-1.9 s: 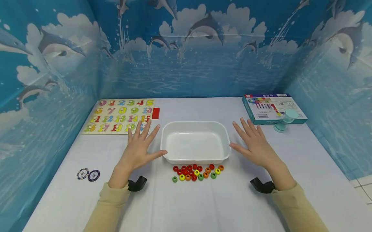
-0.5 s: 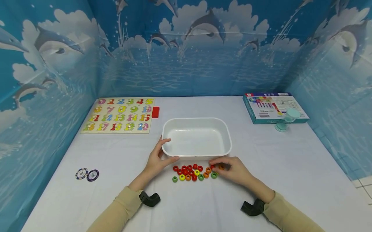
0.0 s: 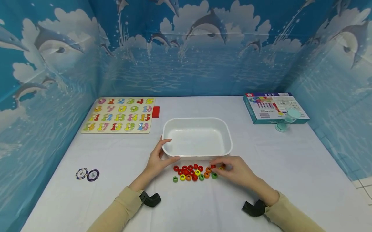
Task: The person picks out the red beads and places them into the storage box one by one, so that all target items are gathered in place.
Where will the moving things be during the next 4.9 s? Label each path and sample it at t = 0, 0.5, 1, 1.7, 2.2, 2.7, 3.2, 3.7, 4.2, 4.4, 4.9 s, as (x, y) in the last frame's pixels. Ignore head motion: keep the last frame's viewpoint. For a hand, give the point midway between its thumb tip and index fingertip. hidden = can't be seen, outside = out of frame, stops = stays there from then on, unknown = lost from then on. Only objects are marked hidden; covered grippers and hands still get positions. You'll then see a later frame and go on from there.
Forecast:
red bead: (213, 166) (189, 119) (175, 132) (177, 135) stops
red bead: (200, 168) (200, 168) (200, 168) (200, 168) (200, 168) (200, 168) (200, 168) (200, 169) (200, 168) (199, 152) (182, 128)
right hand: (217, 167) (194, 120) (180, 133) (183, 128) (202, 160) (207, 168) (206, 169) (206, 168) (205, 169) (202, 154) (187, 129)

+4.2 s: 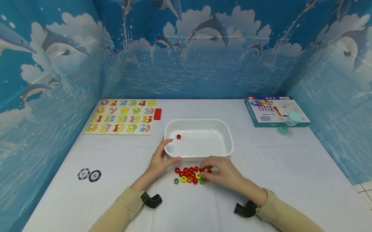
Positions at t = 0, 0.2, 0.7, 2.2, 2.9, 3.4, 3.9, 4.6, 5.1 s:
red bead: (202, 169) (200, 154) (184, 130) (183, 137) stops
red bead: (196, 169) (196, 169) (196, 169) (196, 169) (196, 169) (196, 167) (200, 144) (185, 130) (187, 136)
right hand: (206, 170) (203, 156) (189, 131) (200, 154) (202, 167) (201, 169) (206, 148) (190, 131) (192, 136)

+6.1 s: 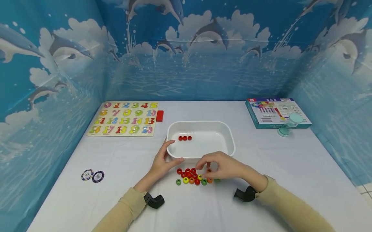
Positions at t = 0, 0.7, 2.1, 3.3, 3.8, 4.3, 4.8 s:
red bead: (197, 182) (197, 180) (194, 136) stops
red bead: (195, 176) (195, 176) (195, 176) (195, 176) (195, 176) (194, 175) (200, 164)
right hand: (205, 173) (201, 182) (198, 135) (203, 161) (198, 177) (198, 176) (204, 164)

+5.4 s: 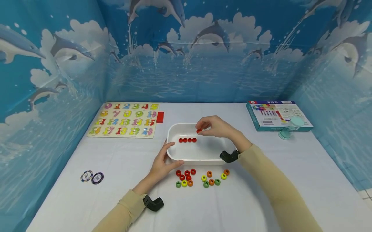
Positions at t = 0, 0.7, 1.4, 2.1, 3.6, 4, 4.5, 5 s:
red bead: (199, 131) (198, 139) stops
red bead: (193, 172) (193, 172) (193, 172) (193, 172) (183, 132) (179, 137) (179, 146) (180, 147)
right hand: (203, 131) (203, 140) (205, 135) (200, 175) (188, 133) (183, 137) (183, 145) (188, 134)

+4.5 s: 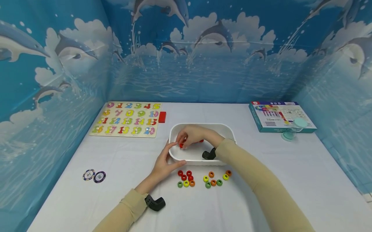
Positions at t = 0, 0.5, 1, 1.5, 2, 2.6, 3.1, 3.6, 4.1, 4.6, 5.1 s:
red bead: (189, 173) (189, 173) (189, 173) (189, 173) (190, 174) (197, 161) (188, 133) (187, 145) stops
right hand: (185, 145) (191, 134) (197, 167) (195, 173) (195, 175) (200, 163) (193, 133) (191, 145) (190, 139) (197, 158) (193, 177)

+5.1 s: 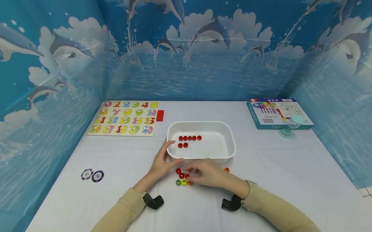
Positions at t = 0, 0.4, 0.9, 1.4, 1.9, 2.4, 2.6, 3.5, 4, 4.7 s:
red bead: (187, 176) (187, 175) (191, 168) (192, 130) (191, 141) stops
red bead: (181, 175) (181, 175) (181, 175) (181, 175) (181, 175) (181, 175) (181, 175) (181, 174) (183, 175) (196, 133)
right hand: (191, 176) (191, 176) (194, 171) (198, 131) (196, 141) (194, 137) (193, 135) (186, 174) (187, 176) (201, 134)

